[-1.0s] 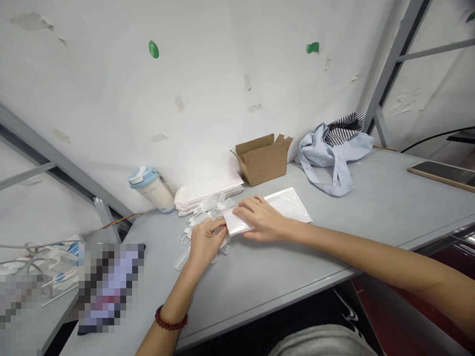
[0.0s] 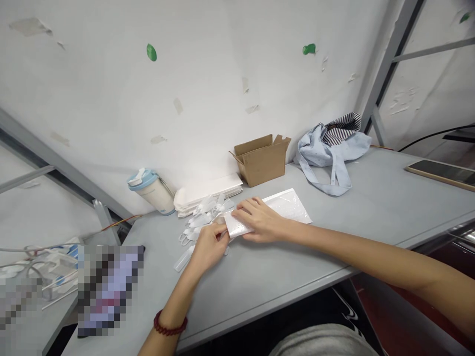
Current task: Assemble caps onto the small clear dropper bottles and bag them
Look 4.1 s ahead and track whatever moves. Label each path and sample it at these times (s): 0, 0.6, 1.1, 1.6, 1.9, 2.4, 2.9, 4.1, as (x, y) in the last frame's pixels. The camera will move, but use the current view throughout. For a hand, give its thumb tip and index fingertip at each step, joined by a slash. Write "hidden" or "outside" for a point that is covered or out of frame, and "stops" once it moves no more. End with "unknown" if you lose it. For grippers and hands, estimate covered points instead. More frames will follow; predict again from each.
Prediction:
white paper bag: (269, 213) (264, 215) (263, 222) (251, 213) (262, 204) (274, 199) (272, 194) (273, 190)
left hand: (230, 232)/(229, 246) (226, 223)/(224, 228) (232, 231)/(222, 239) (227, 217)/(222, 233) (235, 226)/(237, 215) (237, 219)/(241, 217) (246, 203)/(248, 199) (220, 187)/(225, 187)
right hand: (242, 235)/(234, 218) (242, 231)/(233, 213) (242, 243)/(228, 220) (241, 221)/(229, 214) (250, 217)/(238, 213) (246, 209)/(243, 211) (264, 205)/(266, 196) (267, 202)/(263, 196)

